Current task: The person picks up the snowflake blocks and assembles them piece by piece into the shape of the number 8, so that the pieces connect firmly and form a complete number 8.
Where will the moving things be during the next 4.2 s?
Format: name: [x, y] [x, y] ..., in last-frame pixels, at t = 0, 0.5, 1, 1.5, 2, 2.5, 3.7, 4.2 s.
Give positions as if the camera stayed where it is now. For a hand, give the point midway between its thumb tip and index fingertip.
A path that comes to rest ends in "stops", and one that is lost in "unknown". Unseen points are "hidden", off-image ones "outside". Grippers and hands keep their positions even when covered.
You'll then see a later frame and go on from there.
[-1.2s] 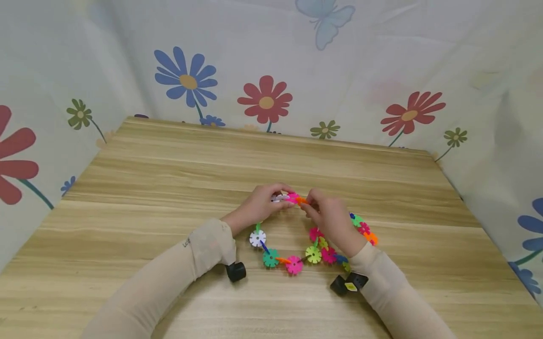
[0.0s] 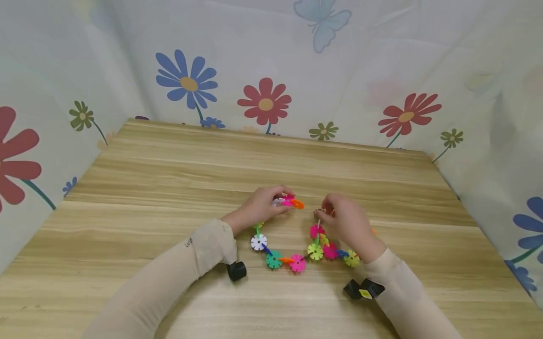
orange snowflake block: [298, 204] [297, 204] [294, 204] [293, 210] [292, 216] [293, 219] stops
multicolored snowflake block assembly: [316, 234] [315, 232] [314, 228] [311, 223] [305, 220] [303, 220] stops
left hand: [287, 202] [287, 202] [286, 203] [286, 210] [285, 217] stops
right hand: [313, 213] [313, 224] [311, 217] [302, 210] [292, 210] [289, 211] [295, 217] [293, 220]

